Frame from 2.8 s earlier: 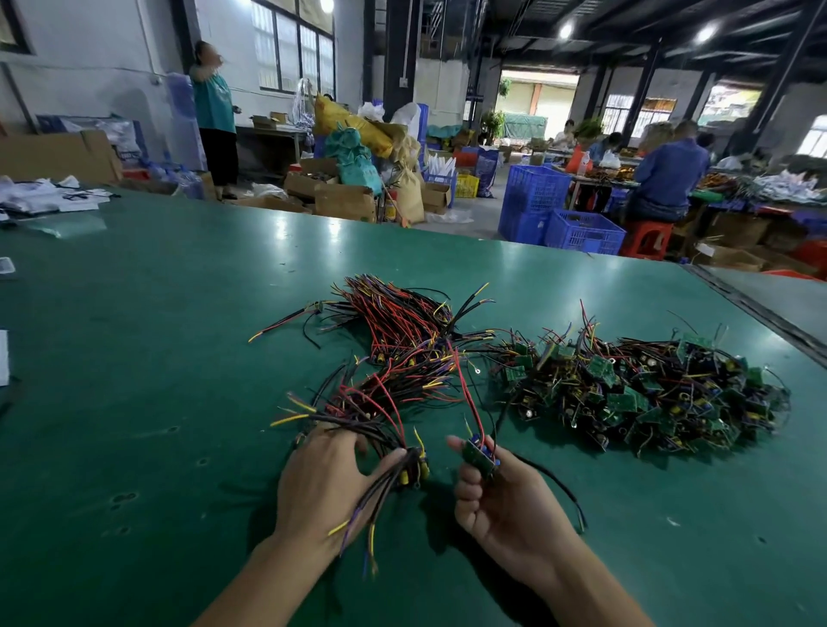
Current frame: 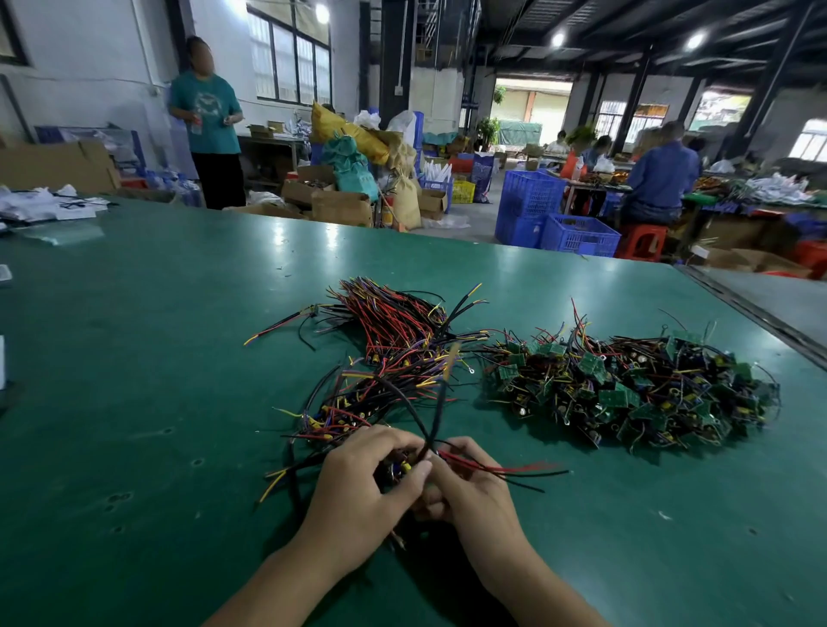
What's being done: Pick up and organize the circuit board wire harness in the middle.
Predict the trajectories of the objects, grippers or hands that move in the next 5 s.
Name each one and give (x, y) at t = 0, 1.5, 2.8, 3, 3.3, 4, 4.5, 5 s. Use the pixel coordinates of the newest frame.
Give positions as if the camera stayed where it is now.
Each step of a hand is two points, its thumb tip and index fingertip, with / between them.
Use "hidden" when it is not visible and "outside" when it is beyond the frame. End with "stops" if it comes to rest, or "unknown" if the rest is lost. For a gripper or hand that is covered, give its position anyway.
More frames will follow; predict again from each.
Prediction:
circuit board wire harness: (416, 463) (421, 471) (413, 490) (415, 479) (413, 479) (415, 467) (413, 486) (423, 487)
left hand: (430, 461)/(428, 465) (431, 468)/(433, 485) unknown
right hand: (415, 456)/(429, 463) (432, 434)/(433, 493) (422, 448)/(439, 519) (425, 443)/(436, 504) (422, 471)/(435, 463) (450, 465)/(444, 462) (414, 468)/(421, 507) (427, 467)/(442, 513)

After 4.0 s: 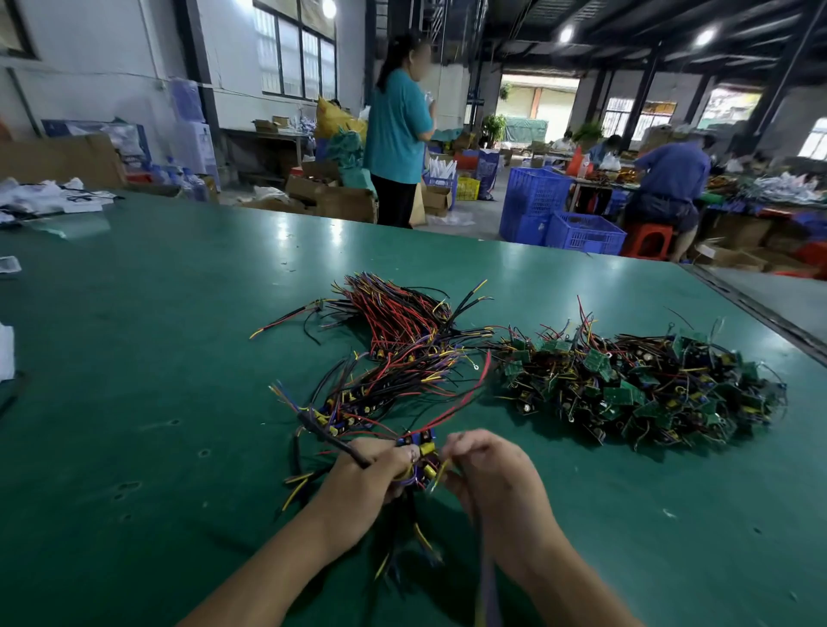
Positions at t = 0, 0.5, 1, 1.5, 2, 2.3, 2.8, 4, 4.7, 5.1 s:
circuit board wire harness: (420, 460) (418, 479) (428, 480) (423, 482) (421, 477) (425, 468) (434, 444) (427, 453) stops
left hand: (418, 450)/(403, 486) (422, 478)/(393, 503) (441, 464)/(417, 500) (437, 460)/(439, 490) (421, 457)/(428, 483) (412, 430)/(405, 468) (395, 419)/(414, 412) (438, 463)/(402, 456) (437, 451)/(406, 454) (459, 482)/(417, 452)
right hand: (455, 459)/(449, 456) (419, 461)/(426, 500) (432, 460)/(447, 506) (428, 457)/(420, 503) (439, 450)/(437, 499) (432, 442)/(411, 465) (473, 437)/(461, 434) (419, 455)/(443, 475) (412, 485)/(431, 425) (392, 499)/(432, 404)

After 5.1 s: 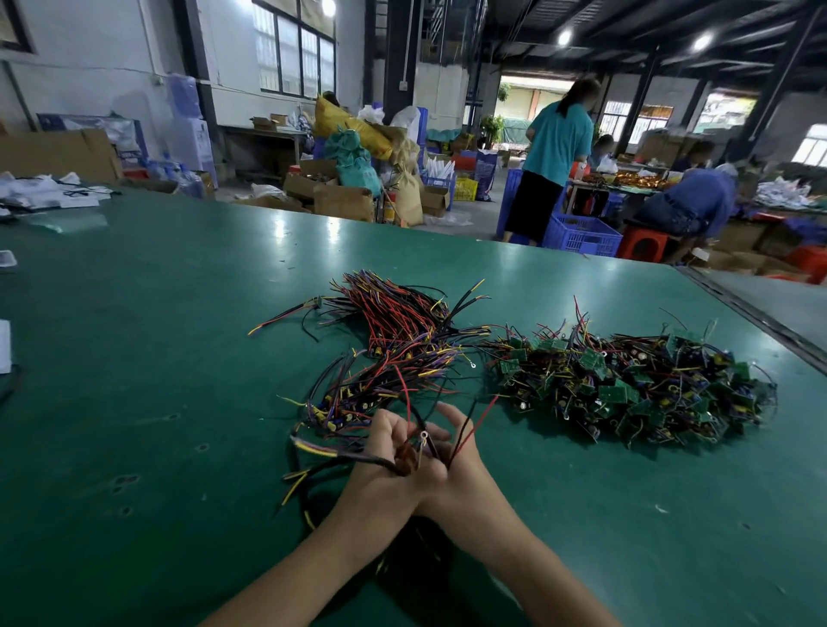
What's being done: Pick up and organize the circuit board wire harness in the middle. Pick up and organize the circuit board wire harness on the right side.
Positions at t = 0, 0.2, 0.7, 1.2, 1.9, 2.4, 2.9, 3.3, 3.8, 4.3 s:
circuit board wire harness: (421, 452) (420, 457) (406, 463) (408, 459) (421, 461) (421, 451) (423, 444) (515, 355) (628, 326) (627, 354)
left hand: (456, 476)/(415, 447) (468, 487)/(418, 397) (410, 414)/(410, 419) (432, 421)/(415, 422) (425, 448)/(421, 441) (391, 418)/(394, 420) (392, 419)/(396, 413) (384, 413)/(406, 431) (422, 458)/(418, 459) (402, 453)/(400, 436)
right hand: (390, 493)/(430, 401) (384, 500)/(428, 391) (372, 491)/(397, 415) (404, 487)/(397, 484) (440, 506)/(416, 488) (445, 440)/(418, 441) (435, 454)/(421, 439) (519, 356)/(508, 350) (607, 326)/(618, 309) (604, 348)/(623, 323)

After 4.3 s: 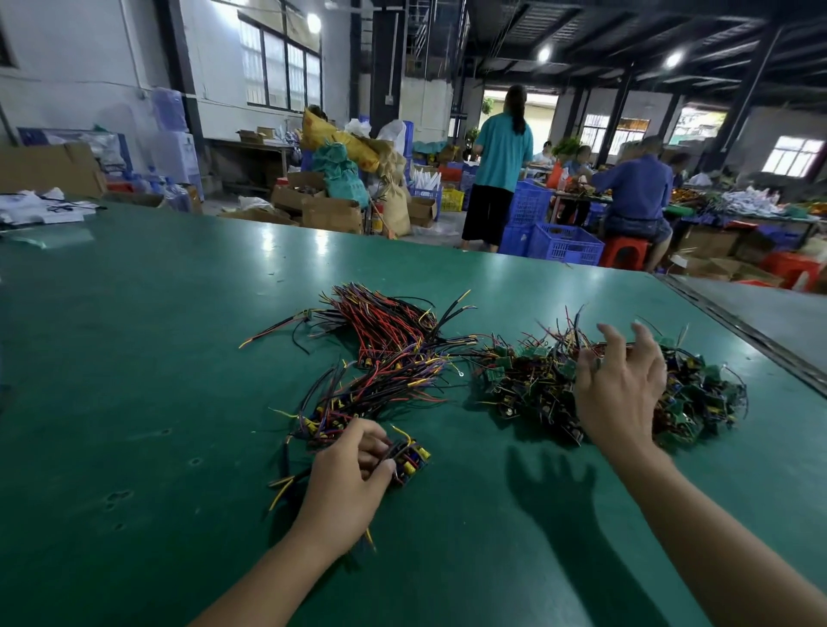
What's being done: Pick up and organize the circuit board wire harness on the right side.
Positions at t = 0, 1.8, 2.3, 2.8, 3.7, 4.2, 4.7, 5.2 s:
right hand: (584, 354)/(600, 330) (420, 465)/(430, 453) (424, 458)/(416, 459) (423, 456)/(413, 461) (428, 449)/(429, 465) (417, 457)/(432, 453) (422, 459)/(419, 456) (419, 459)/(428, 453)

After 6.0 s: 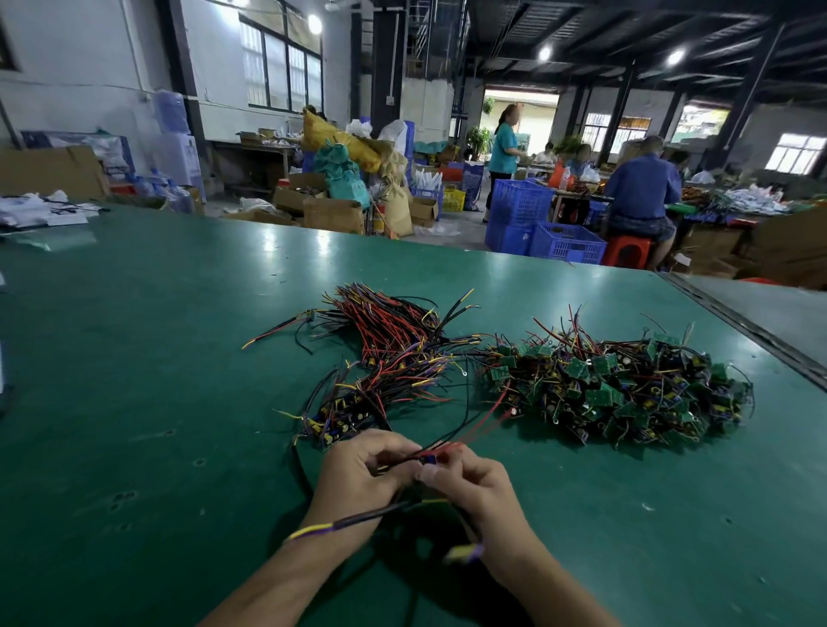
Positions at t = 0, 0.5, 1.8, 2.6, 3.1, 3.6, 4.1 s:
circuit board wire harness: (424, 465) (420, 466) (420, 476) (436, 472) (433, 468) (439, 469) (451, 461)
left hand: (418, 469)/(423, 451) (413, 464)/(410, 461) (428, 478)/(426, 471) (419, 458)/(410, 457) (396, 431)/(387, 446) (415, 448)/(406, 465) (423, 453)/(418, 467)
right hand: (421, 475)/(450, 498) (419, 466)/(414, 472) (424, 476)/(418, 475) (459, 465)/(453, 453) (460, 438)/(439, 454) (447, 470)/(443, 427) (468, 426)/(471, 412)

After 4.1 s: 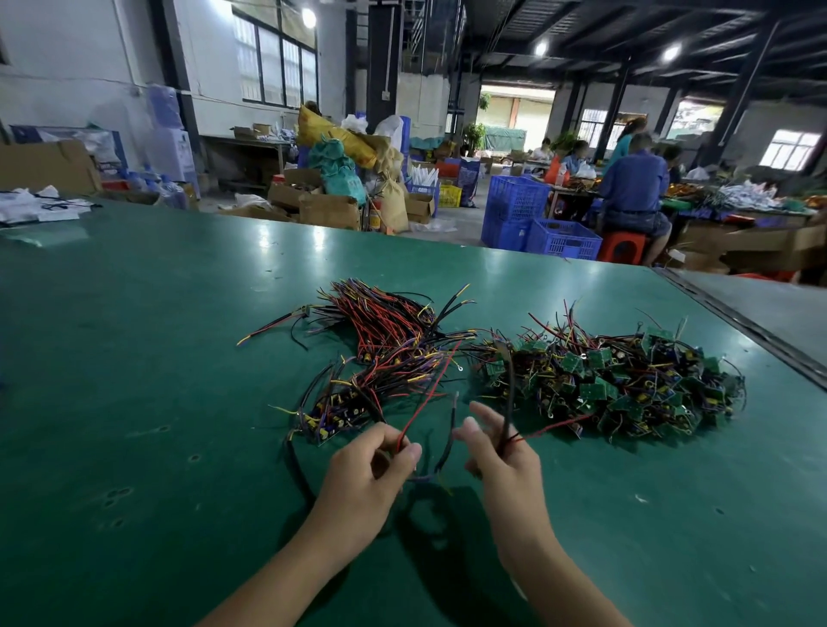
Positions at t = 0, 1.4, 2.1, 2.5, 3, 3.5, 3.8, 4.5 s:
circuit board wire harness: (446, 455) (420, 505) (491, 448) (492, 460) (539, 481) stops
circuit board wire harness: hidden hidden (387, 474) (390, 464) (419, 460) (420, 453) (417, 451) (425, 460)
left hand: (418, 447)/(413, 461) (446, 480)/(443, 452) (394, 464)/(377, 453) (410, 479)/(390, 467) (427, 483)/(434, 443) (420, 465)/(426, 443) (406, 453)/(412, 441) (416, 459)/(420, 451)
right hand: (462, 421)/(466, 406) (406, 518)/(393, 542) (486, 446)/(496, 462) (492, 470)/(506, 449) (443, 446)/(429, 458) (424, 457)/(431, 454) (436, 479)/(423, 467) (425, 466)/(423, 465)

